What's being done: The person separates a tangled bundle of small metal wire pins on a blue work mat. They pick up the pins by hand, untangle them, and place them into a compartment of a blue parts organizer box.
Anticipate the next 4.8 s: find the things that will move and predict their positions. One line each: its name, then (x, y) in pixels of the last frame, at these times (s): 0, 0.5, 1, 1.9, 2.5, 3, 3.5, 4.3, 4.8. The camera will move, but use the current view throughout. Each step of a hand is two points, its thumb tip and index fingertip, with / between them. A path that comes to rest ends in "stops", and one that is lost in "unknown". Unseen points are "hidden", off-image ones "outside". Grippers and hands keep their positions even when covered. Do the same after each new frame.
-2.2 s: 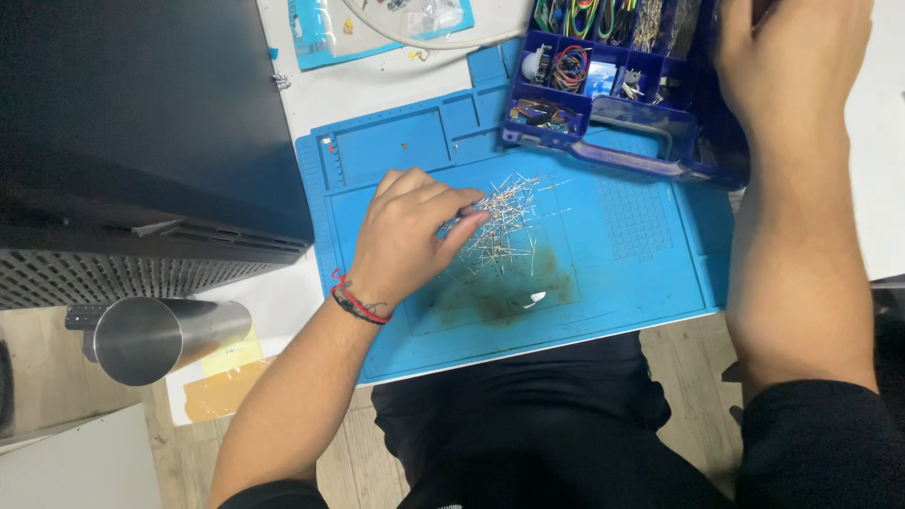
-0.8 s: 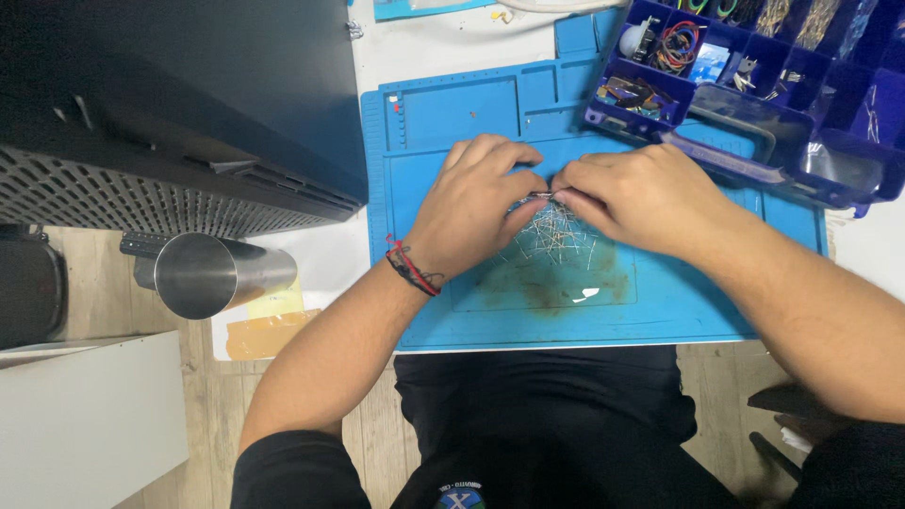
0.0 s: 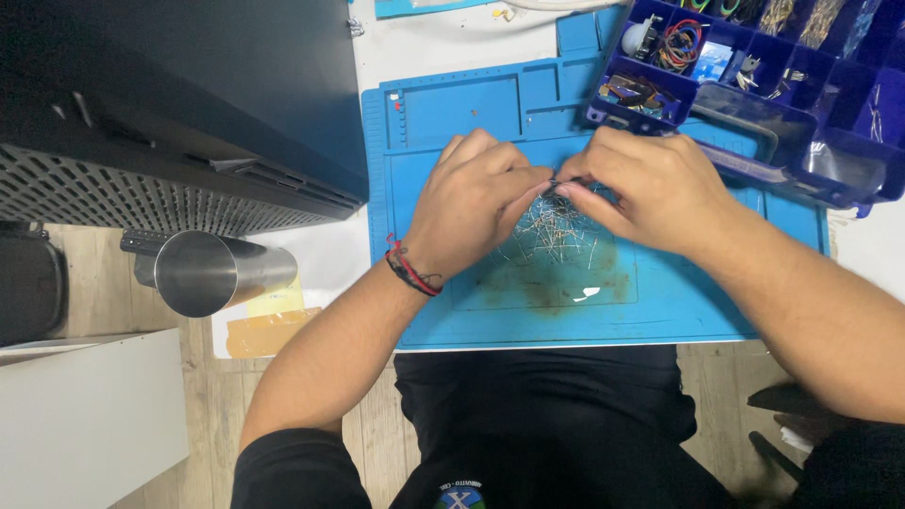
thin metal wire pin: (553, 184) (560, 182) (562, 181) (569, 177) (564, 179) (565, 183) (567, 181) (568, 191) (568, 208)
left hand: (543, 185)/(552, 182) (549, 185)/(556, 180) (547, 184)/(555, 179) (544, 180)/(549, 174) (568, 204)/(550, 175) (551, 187)/(558, 185) (559, 193)/(551, 181) (566, 208)/(554, 194) (559, 207)/(561, 207)
right hand: (565, 181)/(569, 177) (570, 178)/(574, 178) (572, 174)/(575, 177) (569, 175)/(565, 171) (571, 173)/(571, 175) (573, 175)/(578, 183) (574, 184)/(586, 178) (575, 192)/(586, 186) (574, 197)/(581, 203)

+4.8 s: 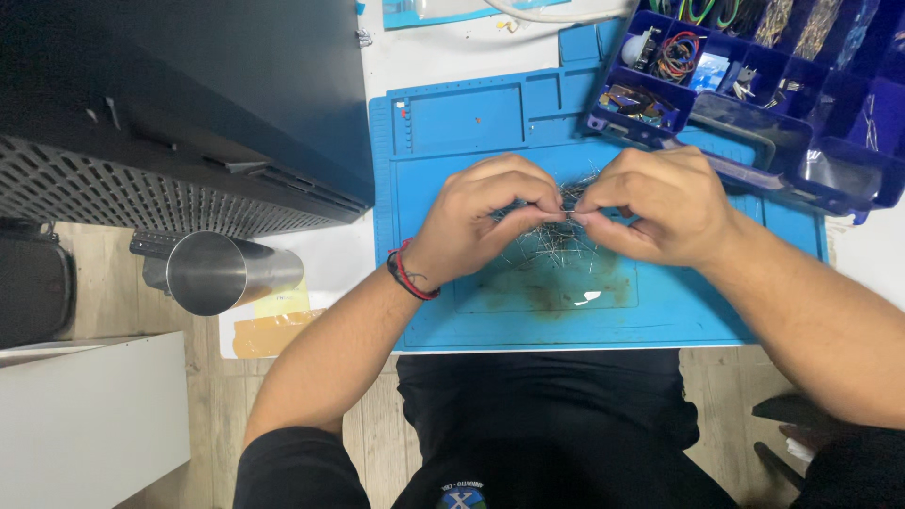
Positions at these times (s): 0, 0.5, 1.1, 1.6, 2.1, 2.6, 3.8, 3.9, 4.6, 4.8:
thin metal wire pin: (568, 213) (572, 220) (574, 216) (572, 210) (670, 74) hidden hidden hidden hidden hidden
left hand: (560, 213)/(561, 212) (564, 222)/(562, 222) (566, 222)/(568, 221) (562, 214)/(567, 214) (548, 181)/(550, 162) (554, 191)/(554, 174) (484, 186)/(483, 193) (479, 188)/(482, 196) (538, 192)/(538, 197) (547, 194)/(548, 193)
right hand: (575, 204)/(581, 209) (571, 216)/(582, 217) (575, 210)/(582, 215) (576, 203)/(582, 205) (695, 79)/(689, 81) outside/(888, 6) (573, 181)/(568, 177) (573, 178)/(571, 176) (562, 189)/(561, 177) (567, 184)/(563, 186)

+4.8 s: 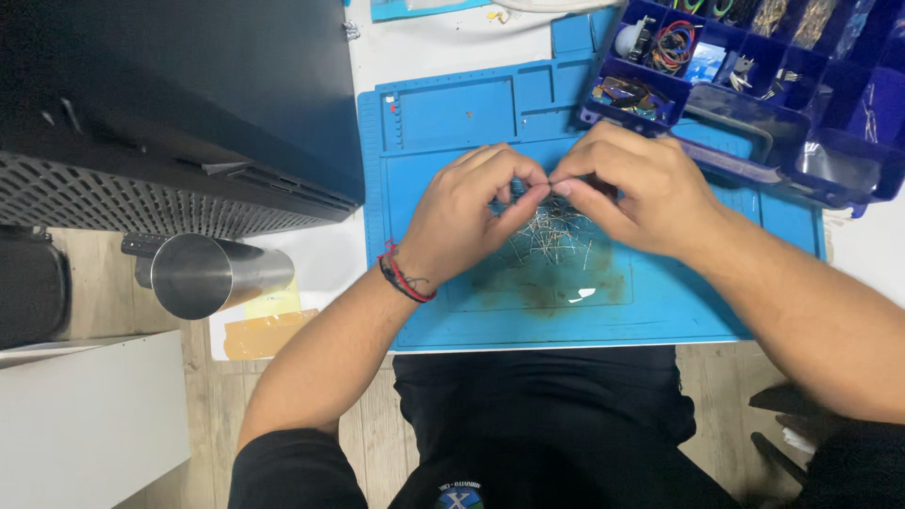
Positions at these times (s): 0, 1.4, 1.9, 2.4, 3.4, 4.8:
thin metal wire pin: (550, 184) (696, 69) hidden hidden hidden hidden
left hand: (538, 189)/(538, 188) (550, 185)/(543, 168) (548, 184)/(540, 173) (543, 179)/(538, 164) (380, 410)/(361, 399) (473, 295)/(469, 268)
right hand: (558, 179)/(554, 181) (728, 63)/(716, 69) unknown

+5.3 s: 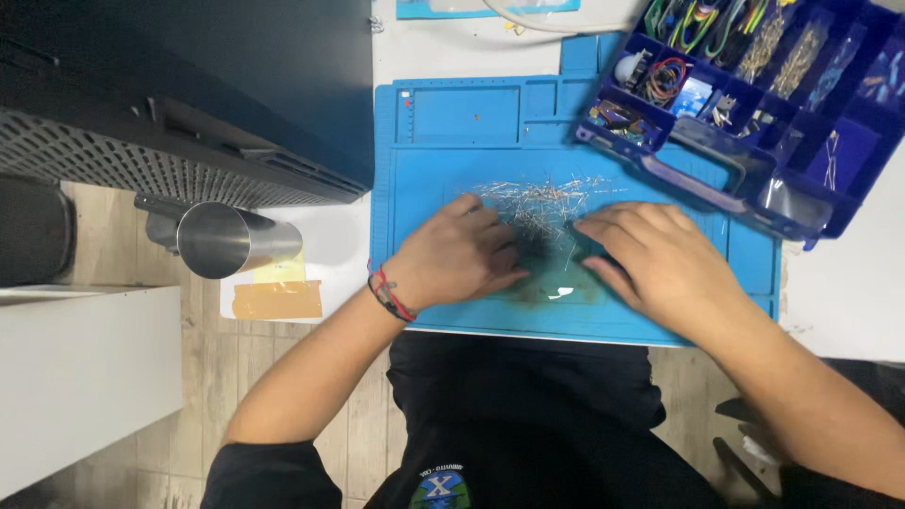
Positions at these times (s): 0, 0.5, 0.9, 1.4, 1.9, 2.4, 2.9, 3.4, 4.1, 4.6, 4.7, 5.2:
tangled pile of metal wire pins: (540, 206) (540, 206) (508, 216) (514, 211) (510, 219) (517, 222) (542, 221) stops
thin metal wire pin: hidden hidden hidden hidden hidden (535, 206) (558, 196) (721, 96) hidden hidden hidden hidden
left hand: (527, 271)/(506, 258) (524, 205)/(533, 197) (513, 213)/(513, 202) (515, 229)/(499, 223) (505, 208)/(485, 217) (517, 215)/(508, 206) (524, 198)/(508, 203) (513, 196)/(511, 203) (554, 212)/(513, 185) (540, 176)/(533, 173) (541, 179)/(536, 172) (546, 186)/(547, 183)
right hand: (582, 262)/(580, 229) (580, 237)/(570, 221) (551, 218)/(563, 223) (543, 218)/(557, 223) (544, 205)/(560, 221) (542, 212)/(560, 210) (567, 203)/(583, 197) (746, 103)/(754, 100) (597, 185)/(600, 185) (685, 144)/(689, 133) (751, 114)/(752, 107) (729, 117)/(734, 79)

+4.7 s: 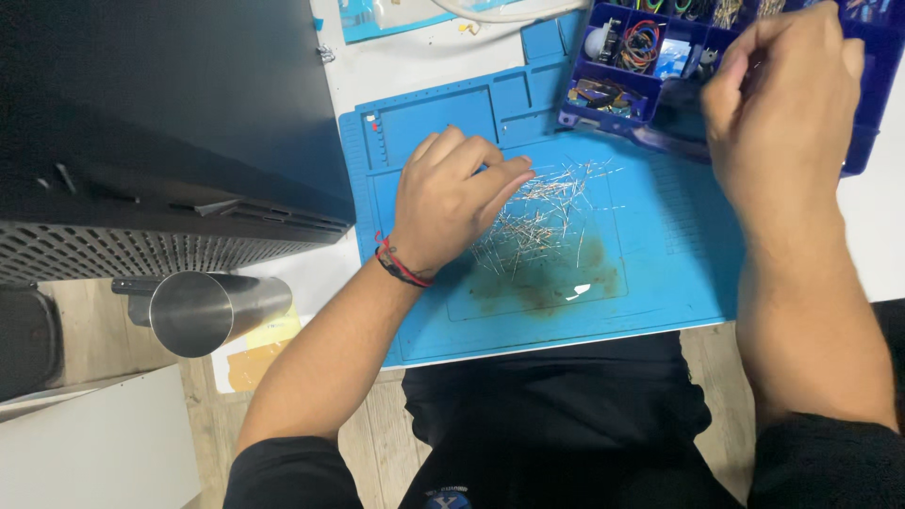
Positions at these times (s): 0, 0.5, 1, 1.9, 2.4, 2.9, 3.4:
thin metal wire pin: (534, 171) (543, 175) (554, 176) (756, 37) hidden hidden hidden
left hand: (529, 173)/(522, 166) (536, 180)/(535, 176) (538, 187)/(540, 173) (539, 189)/(540, 185) (540, 195)/(542, 188) (526, 204)/(541, 171) (532, 192)/(518, 190)
right hand: (747, 67)/(747, 59) (723, 74)/(723, 31) (567, 172)/(572, 161) (786, 30)/(770, 51) unknown

